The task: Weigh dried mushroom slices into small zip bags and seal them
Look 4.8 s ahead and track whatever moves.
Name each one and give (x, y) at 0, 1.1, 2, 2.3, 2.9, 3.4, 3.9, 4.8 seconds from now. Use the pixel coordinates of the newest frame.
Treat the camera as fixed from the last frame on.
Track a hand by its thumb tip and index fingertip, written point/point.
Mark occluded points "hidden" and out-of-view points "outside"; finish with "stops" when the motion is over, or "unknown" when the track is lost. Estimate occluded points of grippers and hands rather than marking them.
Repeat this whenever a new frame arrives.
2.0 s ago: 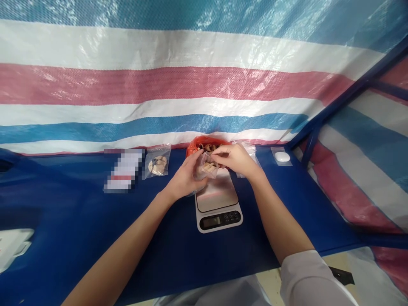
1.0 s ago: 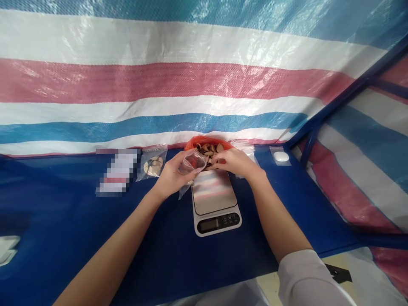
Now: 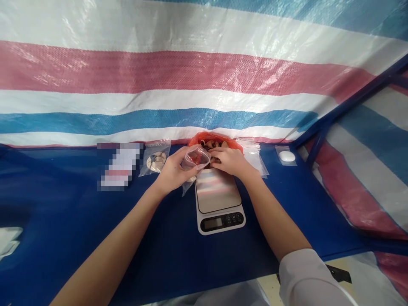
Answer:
brown dried mushroom slice: hidden (215, 153) (214, 163) (211, 164) hidden hidden hidden hidden
left hand: (205, 167)/(203, 147) (205, 169)/(203, 150) (210, 175)/(215, 160) (209, 176)/(210, 153) (206, 168)/(203, 148) (204, 167)/(201, 149) stops
right hand: (212, 161)/(205, 156) (220, 156)/(216, 151) (210, 168)/(205, 170) (208, 169)/(203, 168) (222, 160)/(219, 161) (214, 164)/(208, 167) unknown

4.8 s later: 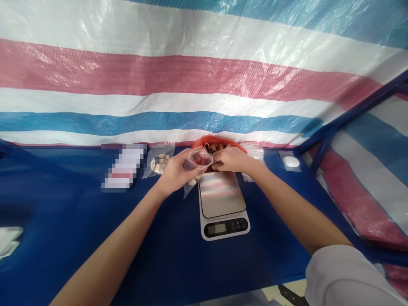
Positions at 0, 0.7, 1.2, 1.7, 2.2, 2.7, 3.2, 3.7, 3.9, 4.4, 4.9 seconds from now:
clear zip bag with dark and pale mushroom slices: (196, 167) (198, 168) (197, 175) (197, 169) (187, 163) (187, 163) (188, 163) (194, 166) (196, 168) (197, 174) (198, 174)
pale dried mushroom slice: hidden (220, 155) (206, 167) hidden hidden hidden hidden hidden hidden hidden hidden
brown dried mushroom slice: hidden hidden hidden hidden hidden hidden hidden (215, 159) (218, 157) (206, 167) hidden
left hand: (207, 169)/(206, 150) (209, 171)/(207, 152) (211, 176)/(214, 168) (209, 171)/(208, 154) (199, 163)/(195, 147) (198, 163)/(196, 148) (198, 164)/(197, 149) (204, 168)/(203, 151) (207, 171)/(207, 154) (212, 176)/(214, 168) (211, 176)/(214, 162)
right hand: (215, 166)/(214, 169) (219, 160)/(216, 158) (209, 168)/(203, 172) (218, 161)/(211, 159) (213, 164)/(208, 165) (208, 166)/(207, 168) (208, 164)/(208, 167) (218, 160)/(214, 160) (222, 155)/(219, 155) (208, 164)/(204, 171) (204, 171)/(202, 171)

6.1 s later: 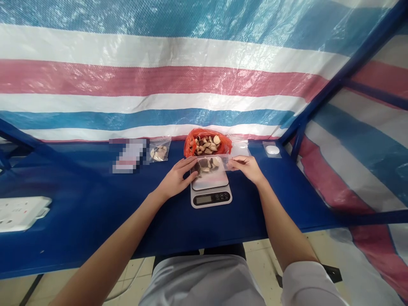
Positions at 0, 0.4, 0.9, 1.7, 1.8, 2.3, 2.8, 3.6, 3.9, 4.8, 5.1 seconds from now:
left hand: (198, 173)/(200, 160) (186, 170)/(187, 159) (186, 176)/(187, 164) (187, 176)/(188, 164) (187, 176)/(188, 164) (187, 175)/(187, 164) (187, 170)/(189, 161) (197, 173)/(202, 165) (201, 166)/(205, 160) (212, 146)/(210, 149) (205, 143)/(203, 147)
right hand: (228, 161)/(227, 164) (238, 160)/(237, 159) (234, 171)/(230, 163) (234, 171)/(230, 162) (234, 171)/(230, 163) (234, 171)/(231, 163) (237, 162)/(233, 160) (231, 166)/(231, 166) (226, 164)/(227, 161) (222, 143)/(220, 142) (218, 142)/(217, 141)

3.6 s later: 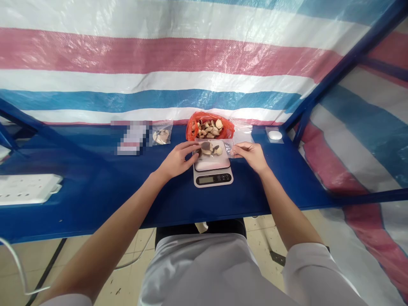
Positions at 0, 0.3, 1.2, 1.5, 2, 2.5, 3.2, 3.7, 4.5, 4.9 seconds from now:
left hand: (199, 154)/(203, 147) (203, 148)/(207, 143) (214, 127)/(212, 131) (207, 124)/(204, 129) (200, 125)/(201, 130) (199, 129)/(199, 132) (199, 132)/(199, 135) (201, 133)/(200, 137) (204, 135)/(202, 137) (205, 136)/(203, 137)
right hand: (232, 148)/(232, 149) (228, 145)/(229, 144) (224, 124)/(222, 124) (220, 123)/(219, 124) (220, 126)/(218, 128) (219, 128)/(218, 131) (220, 129)/(220, 132) (216, 131)/(216, 134) (213, 132)/(213, 136) (212, 133)/(212, 136)

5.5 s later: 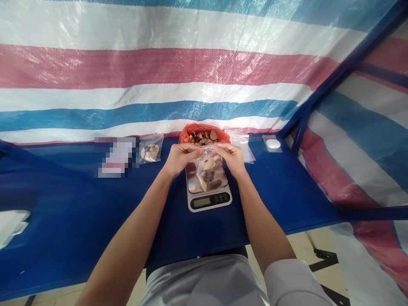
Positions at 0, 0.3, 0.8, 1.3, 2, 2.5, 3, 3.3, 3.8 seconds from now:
clear zip bag with dark and pale mushroom slices: (207, 169) (206, 169) (206, 170) (207, 169) (207, 170) (206, 169) (201, 169) (177, 162) (164, 151)
left hand: (206, 152)/(203, 151) (207, 150)/(205, 150) (208, 150)/(206, 150) (207, 151)/(205, 152) (203, 151)/(202, 154) (201, 150)/(200, 153) (191, 147)/(192, 151) (166, 141)/(168, 148) (155, 130)/(154, 137)
right hand: (213, 147)/(212, 150) (212, 148)/(213, 148) (212, 147)/(212, 150) (213, 147)/(214, 149) (211, 150)/(211, 153) (215, 147)/(214, 151) (206, 149)/(205, 147) (179, 146)/(179, 144) (170, 136)/(167, 132)

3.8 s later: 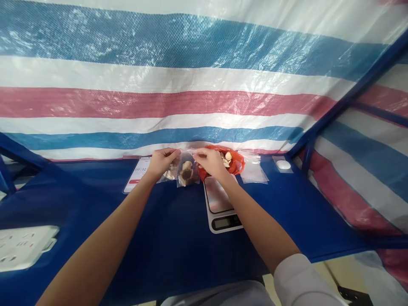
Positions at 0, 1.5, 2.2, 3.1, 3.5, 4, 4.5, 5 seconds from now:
left hand: (183, 151)/(180, 156) (175, 174)/(179, 168) (175, 172)/(178, 167) (203, 191)/(204, 182) (202, 194)/(202, 181) stops
right hand: (194, 156)/(191, 152) (181, 176)/(180, 170) (182, 173)/(183, 166) (248, 184)/(243, 177) (249, 186)/(244, 178) (252, 181)/(248, 173) (248, 177)/(245, 172) (252, 173)/(248, 172)

